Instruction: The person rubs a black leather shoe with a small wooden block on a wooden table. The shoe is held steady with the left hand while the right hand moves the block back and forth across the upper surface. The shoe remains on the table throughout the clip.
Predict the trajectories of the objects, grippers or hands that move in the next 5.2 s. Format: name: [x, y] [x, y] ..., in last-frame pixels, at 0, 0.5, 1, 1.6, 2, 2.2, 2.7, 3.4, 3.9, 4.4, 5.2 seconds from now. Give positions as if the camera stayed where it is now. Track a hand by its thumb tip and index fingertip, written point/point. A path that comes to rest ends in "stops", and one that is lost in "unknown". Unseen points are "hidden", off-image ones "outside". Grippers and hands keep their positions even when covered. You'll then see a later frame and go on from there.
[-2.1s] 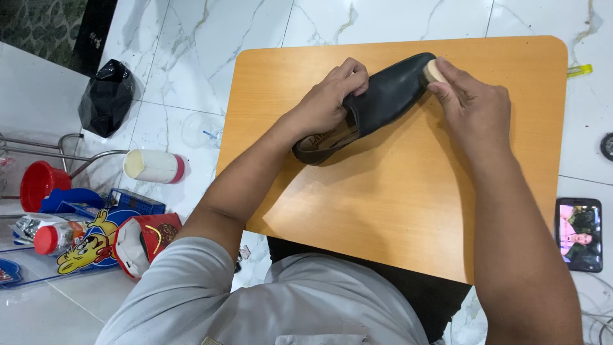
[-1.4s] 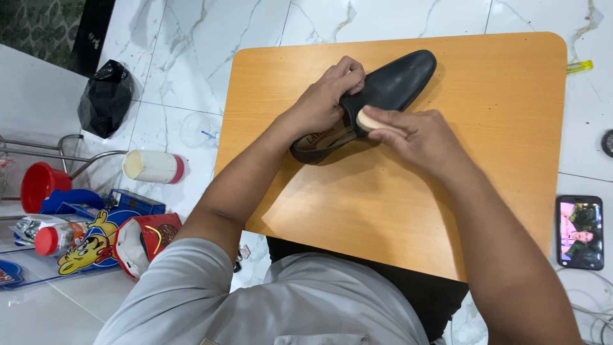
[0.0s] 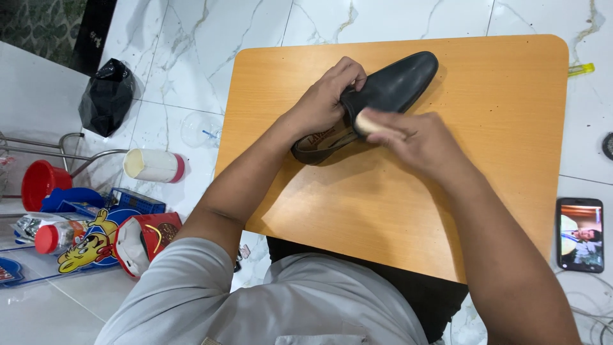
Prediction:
small wooden shoe brush: [372, 125] [365, 131] [366, 132] [375, 120] [365, 131] [414, 85] [416, 84] [376, 111] [373, 116] [371, 121] [416, 85]
left hand: [328, 103]/[355, 93] [327, 106]/[350, 96] [327, 104]/[351, 96] [329, 105]/[347, 96] [326, 105]/[351, 96] [327, 106]/[350, 97] [326, 105]/[349, 96] [330, 101]/[349, 94] [330, 103]/[348, 95] [351, 104]/[349, 95] [352, 105]/[350, 97]
right hand: [371, 141]/[366, 115] [364, 145]/[358, 122] [367, 145]/[359, 120] [374, 133]/[368, 112] [364, 143]/[356, 120] [415, 81]/[409, 88] [415, 80]/[411, 87] [375, 129]/[375, 102] [373, 129]/[372, 107] [369, 136]/[363, 112] [413, 108]/[414, 81]

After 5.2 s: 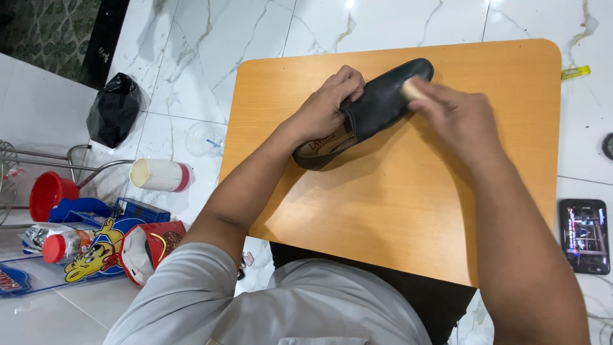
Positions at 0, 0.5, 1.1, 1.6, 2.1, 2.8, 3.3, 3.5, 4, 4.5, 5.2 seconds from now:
small wooden shoe brush: [415, 91] [417, 89] [412, 93] [416, 87] [416, 87] [368, 132] [371, 131] [418, 87] [418, 86] [403, 96] [379, 118]
left hand: [353, 111]/[351, 103] [328, 111]/[349, 103] [346, 114]/[348, 104] [347, 111]/[350, 103] [342, 111]/[351, 101] [352, 113]/[349, 103] [356, 111]/[349, 103] [352, 113]/[349, 103] [351, 111]/[349, 102] [349, 111]/[350, 101] [346, 111]/[350, 102]
right hand: [412, 113]/[412, 87] [420, 103]/[419, 81] [396, 123]/[394, 100] [386, 120]/[382, 100] [417, 100]/[414, 81] [369, 153]/[361, 127] [366, 143]/[360, 120] [416, 103]/[416, 78] [419, 105]/[416, 80] [394, 122]/[388, 97] [387, 127]/[383, 101]

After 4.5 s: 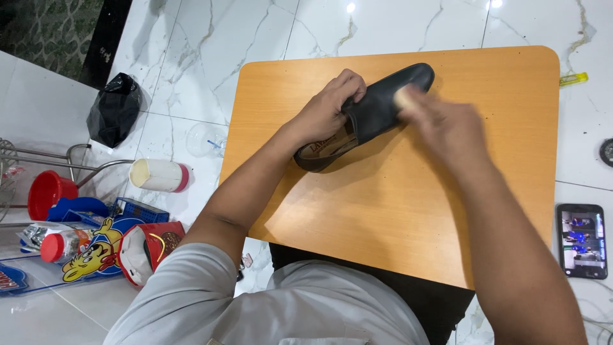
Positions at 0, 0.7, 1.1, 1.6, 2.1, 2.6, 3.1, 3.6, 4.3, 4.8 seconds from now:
small wooden shoe brush: [405, 100] [381, 121] [375, 132] [384, 120] [399, 106] [421, 90] [420, 89] [413, 93] [377, 124] [395, 109]
right hand: [396, 125]/[390, 100] [389, 131]/[385, 104] [376, 148]/[369, 124] [382, 136]/[379, 110] [391, 134]/[386, 111] [418, 107]/[420, 83] [416, 105]/[418, 82] [409, 110]/[412, 86] [380, 149]/[372, 123] [396, 130]/[393, 105]

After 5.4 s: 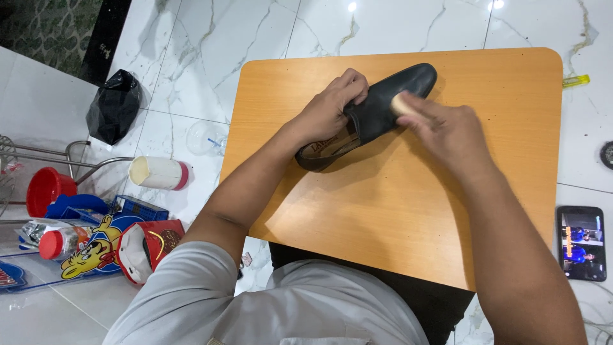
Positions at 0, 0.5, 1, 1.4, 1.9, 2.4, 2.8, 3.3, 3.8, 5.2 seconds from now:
small wooden shoe brush: [403, 105] [396, 115] [396, 114] [414, 95] [417, 89] [398, 101] [399, 101] [376, 128] [377, 128] [401, 102]
right hand: [408, 125]/[402, 101] [395, 127]/[391, 107] [397, 126]/[391, 107] [411, 113]/[410, 89] [414, 101]/[417, 82] [402, 113]/[397, 95] [394, 125]/[392, 101] [374, 140]/[367, 117] [381, 145]/[372, 120] [403, 120]/[399, 96]

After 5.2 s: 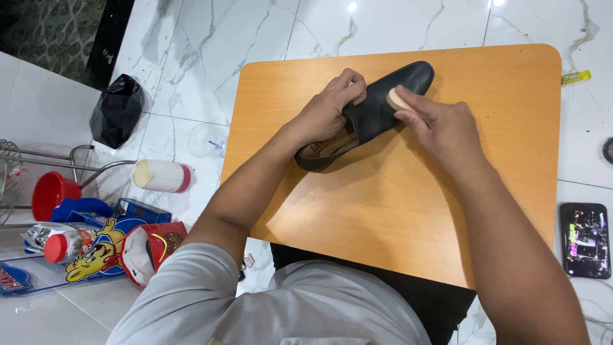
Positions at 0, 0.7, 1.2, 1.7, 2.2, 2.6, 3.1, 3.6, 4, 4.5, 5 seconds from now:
small wooden shoe brush: [399, 101] [377, 119] [403, 97] [412, 92] [399, 98] [400, 99] [374, 118] [372, 126] [374, 126] [375, 125] [384, 114]
left hand: [351, 114]/[353, 106] [355, 111]/[351, 106] [348, 113]/[352, 105] [352, 112]/[351, 105] [342, 115]/[352, 105] [342, 116]/[352, 106] [351, 113]/[353, 103] [345, 112]/[352, 103] [343, 114]/[353, 105] stops
right hand: [402, 119]/[398, 95] [388, 130]/[380, 107] [406, 114]/[397, 90] [412, 109]/[409, 84] [402, 117]/[395, 90] [401, 119]/[398, 92] [377, 141]/[370, 118] [372, 140]/[366, 119] [378, 142]/[370, 120] [376, 139]/[369, 119] [391, 128]/[387, 104]

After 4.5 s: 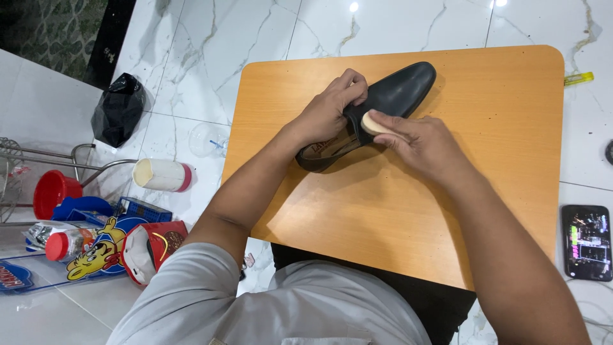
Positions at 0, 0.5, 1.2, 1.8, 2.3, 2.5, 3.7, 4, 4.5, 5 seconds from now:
small wooden shoe brush: [376, 126] [386, 115] [385, 112] [373, 130] [385, 115] [410, 95] [415, 90] [386, 112] [394, 107] [396, 106]
left hand: [341, 116]/[354, 106] [340, 115]/[355, 105] [345, 116]/[353, 105] [359, 110]/[353, 104] [353, 113]/[353, 106] [350, 113]/[352, 105] [342, 115]/[354, 105] [341, 116]/[354, 105] [344, 114]/[352, 105] [348, 114]/[352, 104]
right hand: [378, 140]/[370, 119] [393, 129]/[389, 104] [384, 128]/[380, 105] [377, 148]/[366, 125] [389, 132]/[382, 110] [406, 118]/[403, 91] [414, 107]/[411, 80] [387, 129]/[383, 105] [398, 123]/[392, 102] [400, 122]/[395, 100]

